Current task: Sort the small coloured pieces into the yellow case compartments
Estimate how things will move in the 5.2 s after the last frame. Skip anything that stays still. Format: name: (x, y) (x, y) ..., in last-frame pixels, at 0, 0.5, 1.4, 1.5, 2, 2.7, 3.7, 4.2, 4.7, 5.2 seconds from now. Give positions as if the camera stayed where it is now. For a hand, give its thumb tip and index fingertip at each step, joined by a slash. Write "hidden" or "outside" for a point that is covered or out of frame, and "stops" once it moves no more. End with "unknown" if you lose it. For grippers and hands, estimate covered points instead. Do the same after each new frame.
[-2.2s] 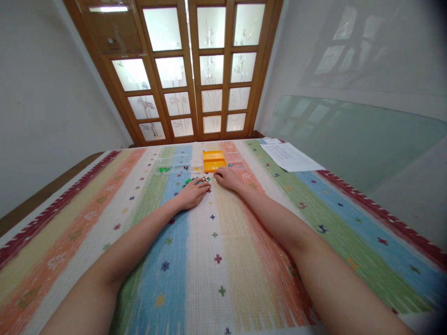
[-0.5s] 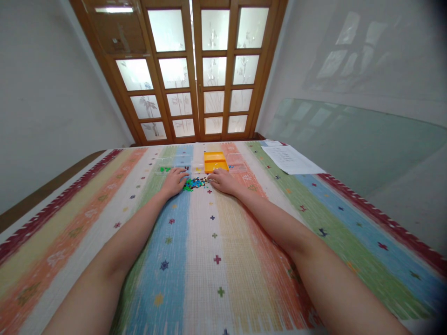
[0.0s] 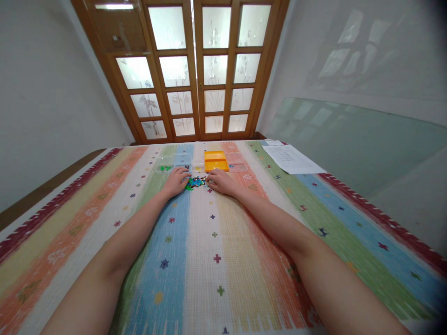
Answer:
small blue piece: hidden hidden hidden hidden (212, 179) (233, 163) hidden hidden hidden hidden
small blue piece: hidden hidden hidden hidden hidden hidden hidden (205, 184) (206, 182) (232, 163)
left hand: (189, 179)/(193, 177) (190, 180)/(194, 178) (196, 187)/(200, 179) (196, 186)/(199, 179) (193, 186)/(197, 179) (188, 183)/(190, 178) (187, 180)/(189, 179) (183, 180)/(189, 179) stops
right hand: (208, 184)/(207, 184) (211, 177)/(210, 178) (215, 176)/(211, 176) (214, 179)/(209, 179) (213, 179)/(212, 181) (235, 164)/(232, 164) (197, 193)/(192, 184) (205, 187)/(201, 187) (207, 183)/(204, 183) (234, 164)/(232, 163)

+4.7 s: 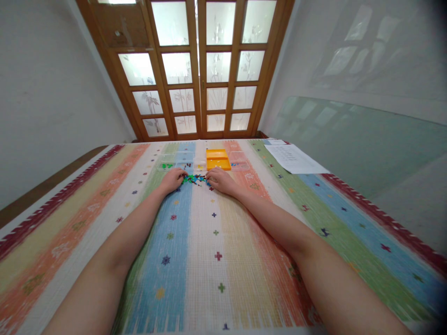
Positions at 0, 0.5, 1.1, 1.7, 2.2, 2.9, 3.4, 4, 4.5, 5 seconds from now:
small blue piece: (207, 181) (234, 162) hidden hidden hidden hidden hidden hidden hidden hidden
small green piece: hidden hidden hidden (184, 176) (188, 176) (168, 166) hidden hidden hidden hidden
small blue piece: hidden hidden hidden hidden hidden hidden hidden (187, 178) (189, 176) (239, 162)
left hand: (183, 177)/(188, 177) (183, 177)/(190, 176) (183, 178)/(191, 177) (181, 176)/(187, 177) (184, 178)/(192, 178) (166, 170)/(171, 165) (172, 171)/(177, 169) (177, 172)/(182, 172) (180, 174)/(185, 174) (180, 182)/(183, 181)
right hand: (209, 181)/(205, 181) (236, 163)/(234, 162) (240, 163)/(236, 160) (234, 164)/(230, 163) (230, 167)/(226, 166) (216, 171)/(212, 172) (188, 180)/(187, 177) (189, 181)/(187, 179) (190, 177)/(188, 178) (239, 162)/(235, 160)

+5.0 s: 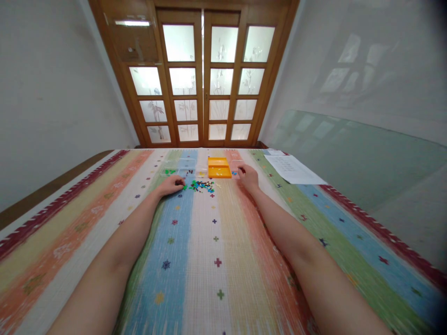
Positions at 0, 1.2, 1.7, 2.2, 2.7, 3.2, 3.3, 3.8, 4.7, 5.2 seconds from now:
small green piece: hidden hidden hidden hidden hidden hidden (183, 187) (182, 184) (171, 172) hidden
left hand: (182, 187)/(184, 187) (181, 178)/(181, 179) (180, 174)/(183, 170) (181, 175)/(182, 166) (184, 188)/(187, 185) (182, 188)/(184, 185) (183, 188)/(184, 185) (182, 185)/(182, 186) (172, 173)/(173, 170) (169, 172)/(165, 164)
right hand: (239, 170)/(236, 168) (226, 178)/(221, 178) (219, 181)/(216, 182) (219, 182)/(216, 182) (220, 182)/(216, 182) (220, 183)/(216, 183) (220, 183)/(216, 183) (219, 183)/(216, 183) (223, 181)/(219, 179) (223, 186)/(222, 186)

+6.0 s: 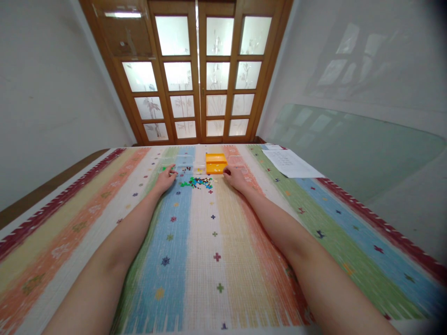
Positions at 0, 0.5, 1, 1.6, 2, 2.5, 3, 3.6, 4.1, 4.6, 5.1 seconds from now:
small white piece: hidden hidden hidden (216, 181) (217, 180) (220, 177) (222, 173) (226, 168) hidden hidden hidden
left hand: (176, 175)/(176, 165) (178, 176)/(180, 167) (178, 175)/(181, 168) (179, 176)/(182, 169) (179, 176)/(182, 170) (180, 176)/(183, 171) (181, 176)/(183, 173) stops
right hand: (226, 174)/(223, 174) (224, 174)/(222, 174) (223, 171)/(220, 166) (219, 181)/(217, 182) (219, 181)/(217, 182) (222, 180)/(221, 181) (224, 179)/(222, 178) (228, 171)/(226, 170) (229, 168)/(227, 166) stops

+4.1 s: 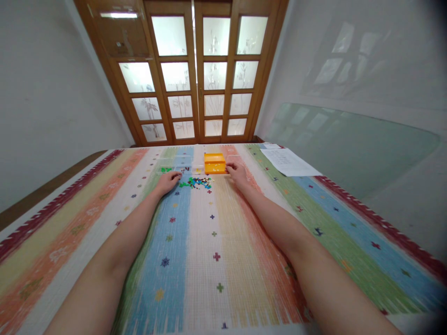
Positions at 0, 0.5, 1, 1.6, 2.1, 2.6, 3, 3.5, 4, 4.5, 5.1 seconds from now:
left hand: (179, 177)/(183, 176) (180, 177)/(183, 176) (180, 178)/(183, 176) (180, 178)/(184, 177) (180, 179)/(184, 177) (194, 180)/(198, 179) (199, 186)/(204, 185) (201, 190)/(205, 189) (196, 187)/(199, 188) stops
right hand: (228, 167)/(226, 166) (227, 168)/(225, 166) (227, 169)/(225, 165) (215, 181)/(210, 178) (212, 183)/(208, 180) (213, 183)/(211, 184) (209, 183)/(208, 185) stops

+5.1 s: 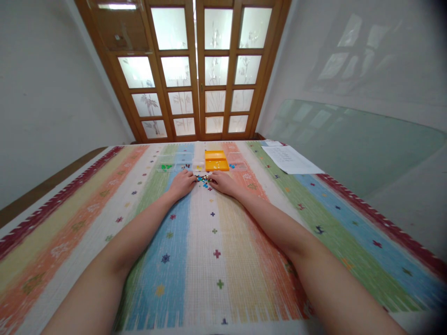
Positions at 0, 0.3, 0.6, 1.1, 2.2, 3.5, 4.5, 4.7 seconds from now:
small green piece: hidden hidden hidden hidden hidden (198, 182) (172, 167) (168, 166)
left hand: (196, 182)/(198, 183) (197, 183)/(198, 184) (197, 183)/(199, 184) (197, 183)/(198, 183) (200, 186)/(203, 188) (200, 186)/(201, 187) (174, 168)/(175, 167) (168, 167)/(168, 165)

